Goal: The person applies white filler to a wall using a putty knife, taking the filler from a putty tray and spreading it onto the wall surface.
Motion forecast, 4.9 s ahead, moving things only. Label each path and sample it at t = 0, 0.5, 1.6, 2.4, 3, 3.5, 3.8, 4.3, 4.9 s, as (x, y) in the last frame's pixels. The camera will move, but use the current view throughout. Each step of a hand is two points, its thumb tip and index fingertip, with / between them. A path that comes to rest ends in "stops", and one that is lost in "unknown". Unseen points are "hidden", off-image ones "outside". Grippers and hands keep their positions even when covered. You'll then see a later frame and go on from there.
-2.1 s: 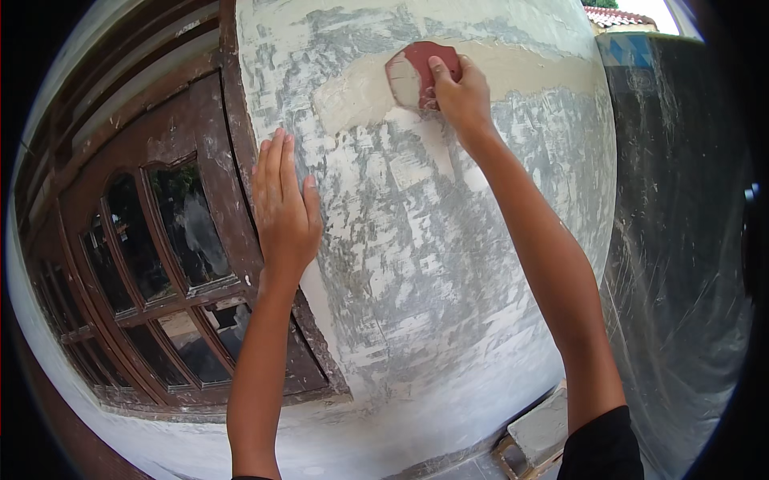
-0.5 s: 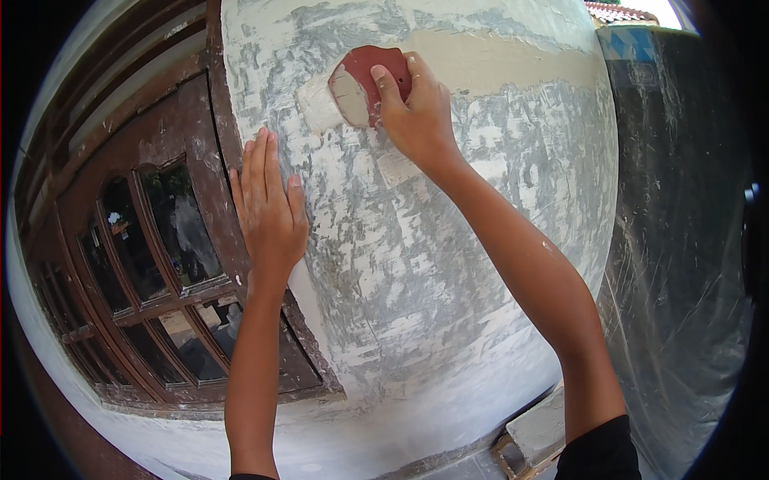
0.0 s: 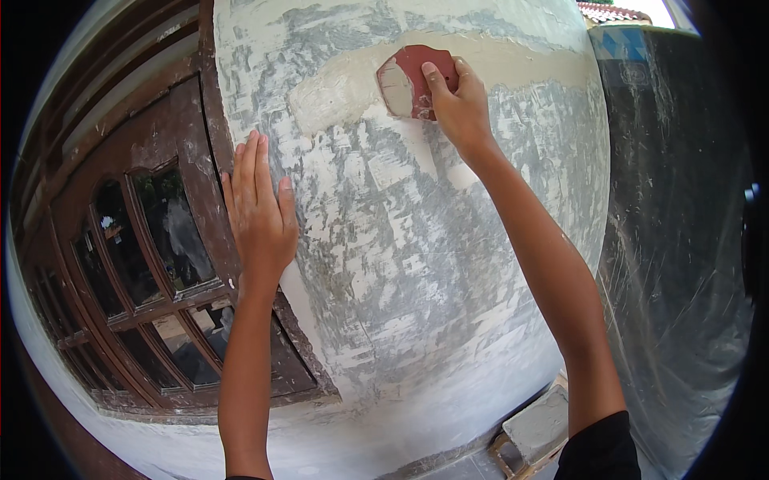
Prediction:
red plastic putty knife: (415, 82) (481, 99) (474, 103) (471, 100) (486, 100) (490, 78) (492, 87) (335, 77) (331, 68)
right hand: (440, 63)/(443, 66) (497, 84)/(493, 87) (495, 88)/(493, 92) (495, 82)/(493, 85) (503, 87)/(502, 92) (495, 69)/(488, 74) (498, 73)/(493, 79) (350, 54)/(363, 56) (349, 43)/(364, 38)

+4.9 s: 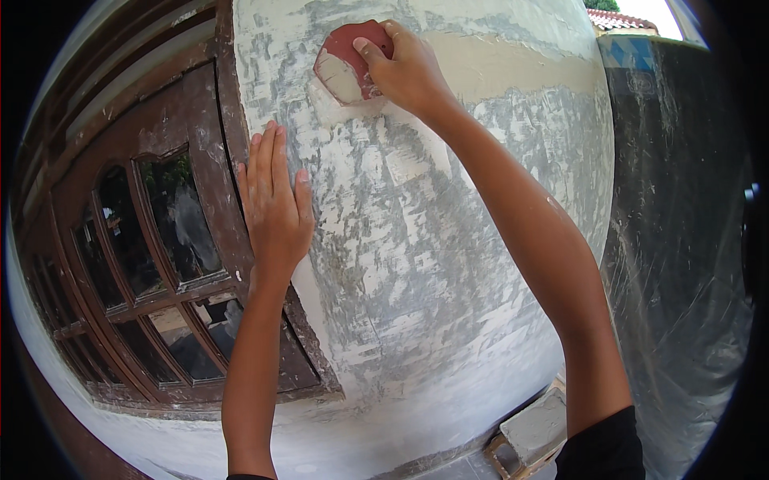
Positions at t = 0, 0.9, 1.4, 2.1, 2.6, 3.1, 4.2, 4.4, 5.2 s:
red plastic putty knife: (351, 61) (394, 60) (378, 61) (399, 63) (409, 49) (508, 76) (530, 99) (557, 165) (557, 408)
right hand: (372, 38)/(385, 34) (403, 37)/(413, 39) (399, 36)/(411, 36) (423, 47)/(427, 49) (429, 34)/(435, 37) (518, 67)/(510, 70) (540, 95)/(537, 99) (572, 158)/(564, 158) (566, 399)/(564, 399)

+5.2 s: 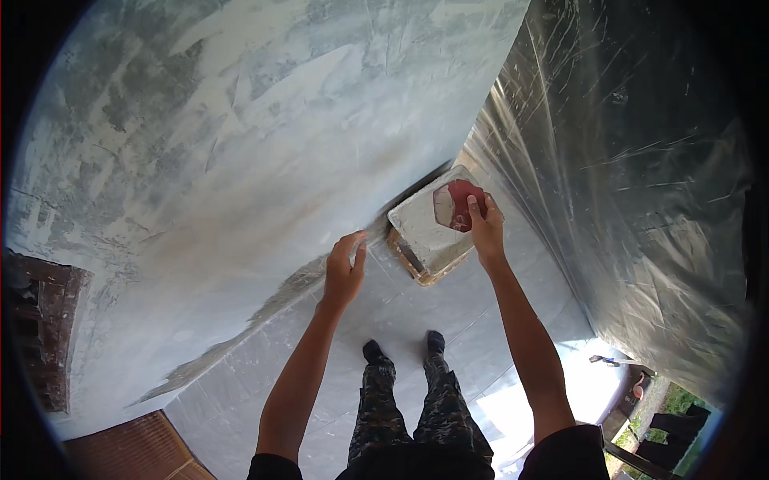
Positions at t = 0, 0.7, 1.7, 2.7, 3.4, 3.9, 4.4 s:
red plastic putty knife: (458, 205) (440, 248) (439, 263) (444, 246) (438, 249) (441, 256) (451, 245)
left hand: (362, 246)/(364, 234) (418, 276)/(410, 263) (417, 274)/(413, 255) (420, 277)/(412, 257) stops
right hand: (471, 193)/(469, 192) (444, 244)/(441, 242) (447, 260)/(441, 258) (448, 242)/(442, 242) (449, 250)/(443, 247) (443, 252)/(437, 250) (444, 242)/(442, 238)

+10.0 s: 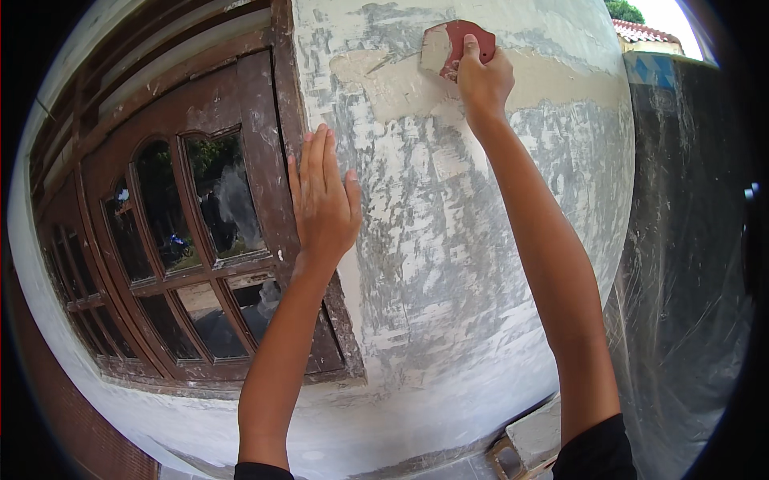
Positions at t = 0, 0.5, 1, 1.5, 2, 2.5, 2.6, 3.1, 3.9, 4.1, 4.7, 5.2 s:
red plastic putty knife: (455, 52) (420, 61) (436, 44) (424, 59) (449, 53) (451, 59) (450, 46) (437, 62) (458, 59) (465, 67) (443, 82) (422, 105)
right hand: (453, 39)/(454, 55) (436, 44)/(446, 55) (437, 33)/(442, 49) (439, 41)/(446, 53) (448, 41)/(452, 54) (463, 41)/(462, 55) (454, 35)/(454, 48) (453, 45)/(456, 56) (462, 49)/(460, 61) (478, 51)/(476, 61) (452, 63)/(457, 76) (446, 72)/(452, 82)

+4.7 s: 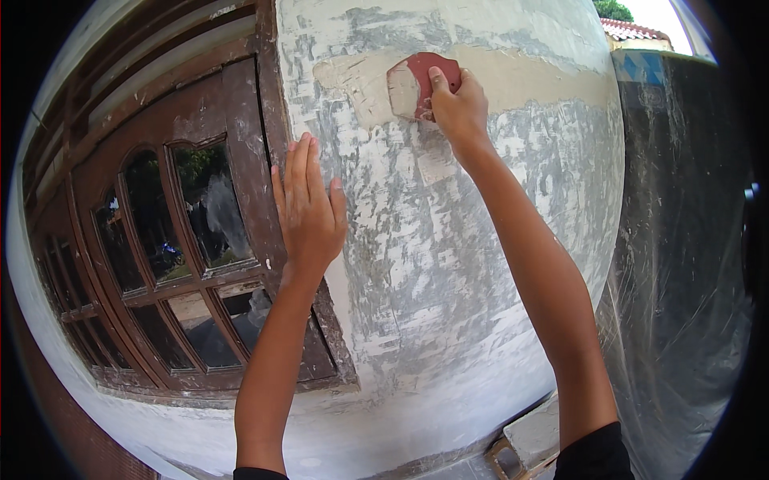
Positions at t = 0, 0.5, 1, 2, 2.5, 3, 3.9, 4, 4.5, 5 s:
red plastic putty knife: (422, 86) (401, 110) (423, 83) (418, 99) (422, 103) (343, 53) (413, 52) (376, 77) (409, 75) (424, 74)
right hand: (429, 67)/(436, 80) (424, 76)/(431, 86) (433, 70)/(436, 78) (442, 78)/(444, 88) (450, 80)/(454, 87) (354, 35)/(372, 41) (414, 42)/(420, 53) (397, 52)/(409, 57) (414, 63)/(419, 71) (429, 63)/(431, 72)

